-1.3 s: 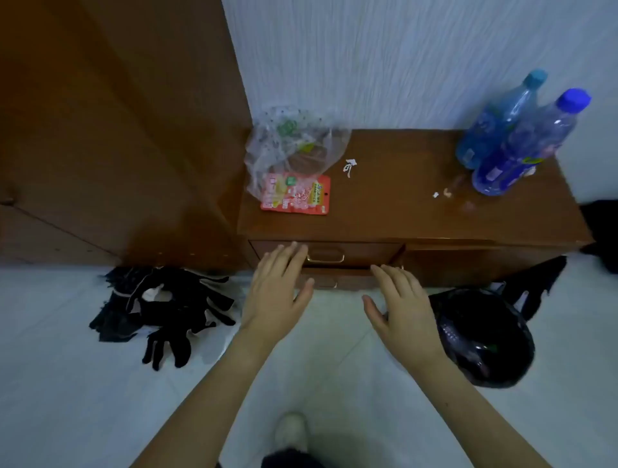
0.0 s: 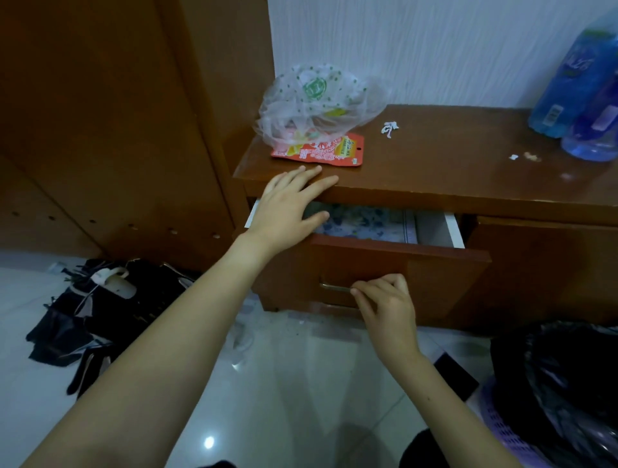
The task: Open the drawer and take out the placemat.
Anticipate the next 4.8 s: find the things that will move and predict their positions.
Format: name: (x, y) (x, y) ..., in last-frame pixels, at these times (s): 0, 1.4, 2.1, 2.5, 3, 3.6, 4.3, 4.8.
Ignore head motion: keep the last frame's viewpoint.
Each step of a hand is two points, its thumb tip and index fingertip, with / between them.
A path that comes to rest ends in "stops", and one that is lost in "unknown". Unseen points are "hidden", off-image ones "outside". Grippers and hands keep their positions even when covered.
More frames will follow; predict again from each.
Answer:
wooden drawer with brass handle: (362, 262) (363, 303) (348, 298) stops
blue floral placemat: (365, 224) (365, 224) (365, 224) (365, 224) (343, 282) (345, 299) (341, 294) (344, 290)
left hand: (326, 209)/(333, 173) (323, 204)/(330, 173) (317, 198)/(322, 175) (304, 238)/(305, 218) (297, 297)/(292, 271) (292, 344)/(281, 299) (288, 347)/(281, 307) (290, 343)/(281, 308)
right hand: (356, 291)/(355, 286) (355, 373)/(354, 368) (417, 281)/(415, 258) (380, 256)/(386, 226) (391, 310)/(398, 287) (381, 353)/(409, 345) (393, 344)/(420, 322) (402, 346)/(414, 307)

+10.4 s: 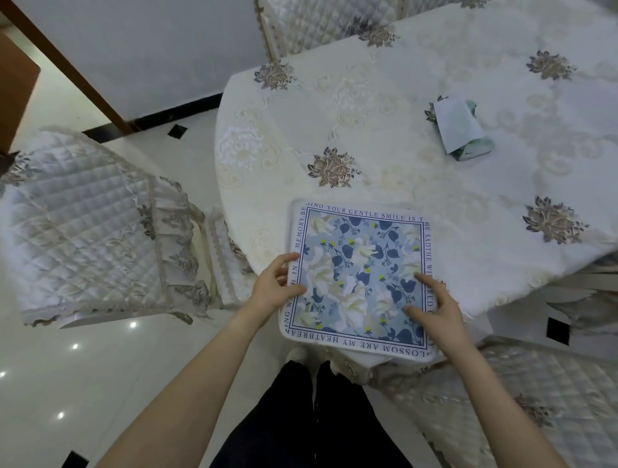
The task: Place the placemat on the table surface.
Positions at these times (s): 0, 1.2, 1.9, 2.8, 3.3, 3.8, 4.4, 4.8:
blue floral placemat: (359, 280) outside outside outside outside outside outside outside
left hand: (305, 289)/(301, 258) outside outside outside outside outside outside outside
right hand: (404, 308)/(413, 277) outside outside outside outside outside outside outside

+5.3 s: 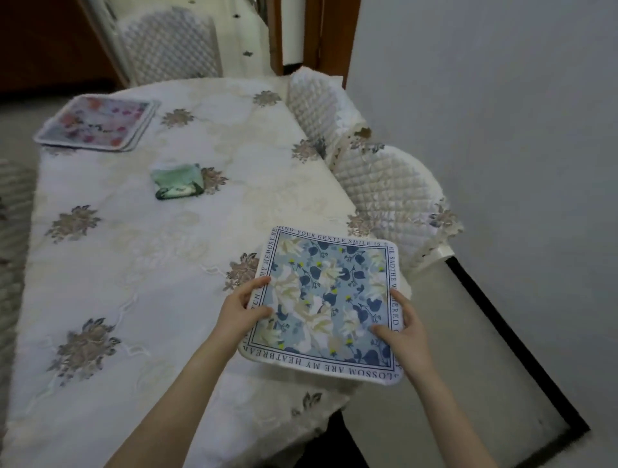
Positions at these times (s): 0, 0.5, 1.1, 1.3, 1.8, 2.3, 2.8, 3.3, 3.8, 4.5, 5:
blue floral placemat: (325, 302) (321, 244) (315, 258) stops
left hand: (270, 311)/(271, 280) (289, 264)/(273, 241) (290, 273)/(274, 261) (290, 267)/(277, 254) (294, 226)/(284, 215) (278, 236)/(266, 220) (298, 244)/(288, 227) (311, 267)/(299, 250) (293, 279)/(279, 260) (294, 270)/(279, 260) (309, 266)/(294, 245)
right hand: (374, 327)/(388, 291) (366, 246)/(368, 216) (352, 251)/(345, 236) (348, 243)/(342, 228) (298, 224)/(294, 210) (329, 219)/(329, 202) (325, 224)/(324, 210) (319, 259)/(316, 241) (344, 253)/(341, 234) (346, 249)/(342, 235) (356, 246)/(348, 225)

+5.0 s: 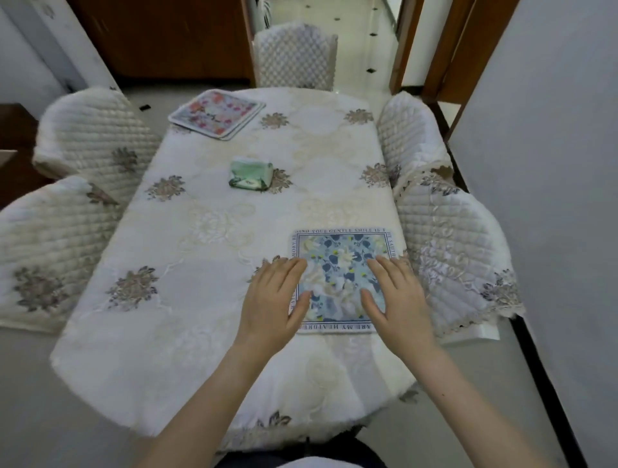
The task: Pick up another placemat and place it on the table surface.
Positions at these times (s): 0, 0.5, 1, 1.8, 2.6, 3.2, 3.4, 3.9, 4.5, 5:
left hand: (306, 289)/(303, 264) (204, 400)/(199, 372) outside outside outside outside outside outside (85, 39)/(100, 46) (157, 26)/(171, 35)
right hand: (364, 287)/(367, 262) (275, 368)/(274, 336) outside outside outside outside outside (7, 75)/(27, 77) (99, 48)/(113, 50) (163, 49)/(173, 50)

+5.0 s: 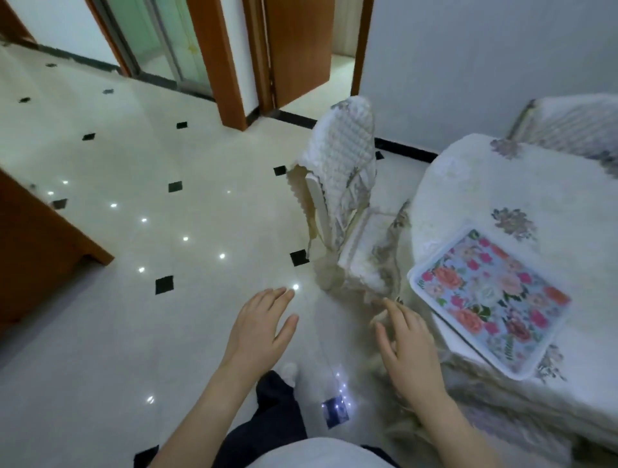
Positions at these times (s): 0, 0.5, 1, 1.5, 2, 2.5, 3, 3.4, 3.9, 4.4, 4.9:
pink rose placemat: (491, 294) (491, 294) (491, 294) (486, 290) (487, 288) (505, 218) (367, 140) (198, 178) (179, 133) (219, 67) (295, 30)
left hand: (295, 312)/(293, 294) (401, 215)/(406, 210) (459, 249)/(461, 234) (444, 259)/(455, 247) (452, 262)/(463, 245) (461, 195)/(470, 170) (320, 142)/(314, 111) (155, 186)/(144, 161) (144, 137)/(135, 119) (191, 65)/(187, 50) (276, 20)/(281, 8)
right hand: (379, 324)/(386, 302) (471, 284)/(488, 284) (528, 309)/(549, 308) (520, 317)/(541, 316) (513, 326)/(537, 318) (540, 251)/(574, 235) (407, 163)/(428, 133) (239, 187)/(248, 158) (213, 139)/(222, 120) (245, 80)/(256, 66) (307, 48)/(324, 38)

